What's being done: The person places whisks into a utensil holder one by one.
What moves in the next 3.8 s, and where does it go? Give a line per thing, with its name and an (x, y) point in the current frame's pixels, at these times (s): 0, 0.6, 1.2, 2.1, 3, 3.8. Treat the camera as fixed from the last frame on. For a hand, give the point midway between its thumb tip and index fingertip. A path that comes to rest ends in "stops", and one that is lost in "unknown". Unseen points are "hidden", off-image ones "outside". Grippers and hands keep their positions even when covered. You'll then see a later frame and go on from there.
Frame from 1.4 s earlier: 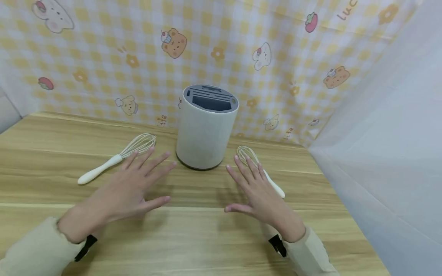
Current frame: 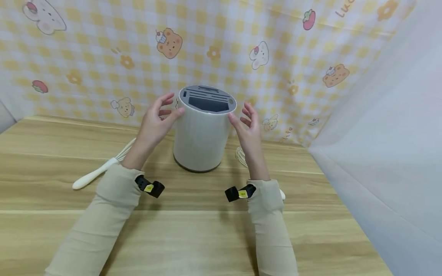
white cylindrical utensil holder: (202, 130) (203, 129) (203, 129) (204, 134) (205, 144) (204, 147)
left hand: (174, 98) (174, 106) (175, 106) (174, 112) (175, 122) (172, 124)
right hand: (235, 107) (234, 117) (230, 117) (231, 123) (234, 134) (233, 137)

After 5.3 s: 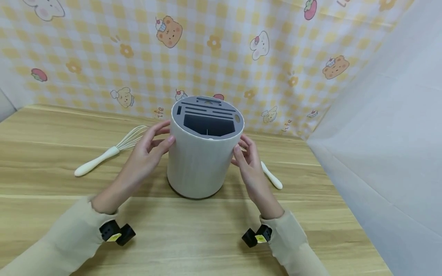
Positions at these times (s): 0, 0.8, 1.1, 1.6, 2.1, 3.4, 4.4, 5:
left hand: (169, 127) (168, 130) (168, 130) (168, 130) (168, 130) (158, 122) (120, 130) (118, 142)
right hand: (234, 140) (235, 142) (235, 142) (248, 123) (245, 114) (241, 119) stops

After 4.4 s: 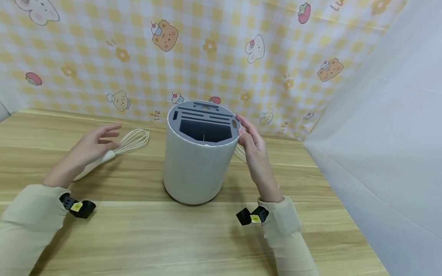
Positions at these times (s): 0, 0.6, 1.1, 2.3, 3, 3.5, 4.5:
white whisk: (110, 154) (111, 154) (111, 152) (119, 134) (128, 115) (138, 101) (137, 75)
left hand: (116, 133) (113, 145) (111, 149) (123, 128) (125, 106) (132, 91) (120, 65)

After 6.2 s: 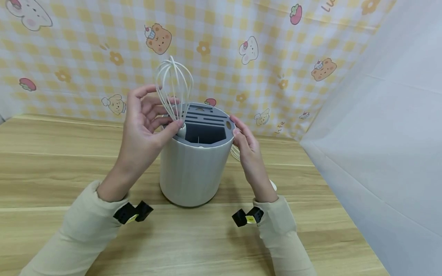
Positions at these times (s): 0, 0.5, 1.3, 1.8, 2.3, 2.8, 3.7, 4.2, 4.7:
white whisk: (181, 127) (182, 137) (187, 133) (188, 134) (187, 134) (190, 135) (195, 137) stops
left hand: (166, 104) (168, 99) (184, 115) (185, 116) (184, 117) (182, 117) (158, 109) (163, 114) (163, 115)

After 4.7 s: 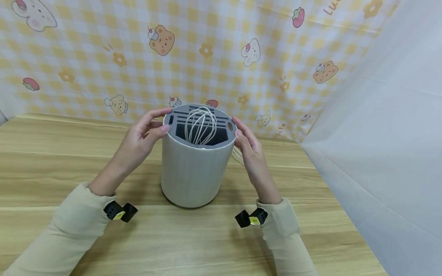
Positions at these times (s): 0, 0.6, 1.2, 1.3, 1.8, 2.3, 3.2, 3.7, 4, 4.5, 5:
white whisk: (238, 156) (238, 156) (238, 156) (238, 156) (238, 156) (256, 169) (255, 169) (256, 168) (257, 165) (260, 156) (265, 145)
right hand: (232, 124) (249, 118) (269, 126) (269, 130) (259, 151) (252, 163) (249, 168) (250, 166) (251, 163) (254, 154) (260, 142)

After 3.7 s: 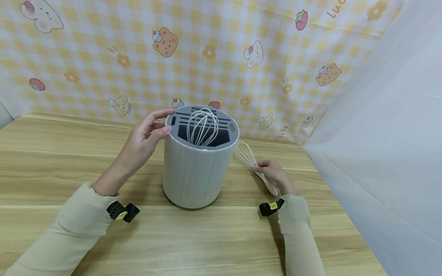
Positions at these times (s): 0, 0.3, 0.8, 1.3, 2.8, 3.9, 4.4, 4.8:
white whisk: (258, 169) (258, 166) (262, 158) (266, 146) (283, 122) (234, 133) (223, 137) (219, 141)
right hand: (251, 168) (253, 164) (256, 155) (262, 144) (288, 121) (239, 127) (239, 119) (234, 116)

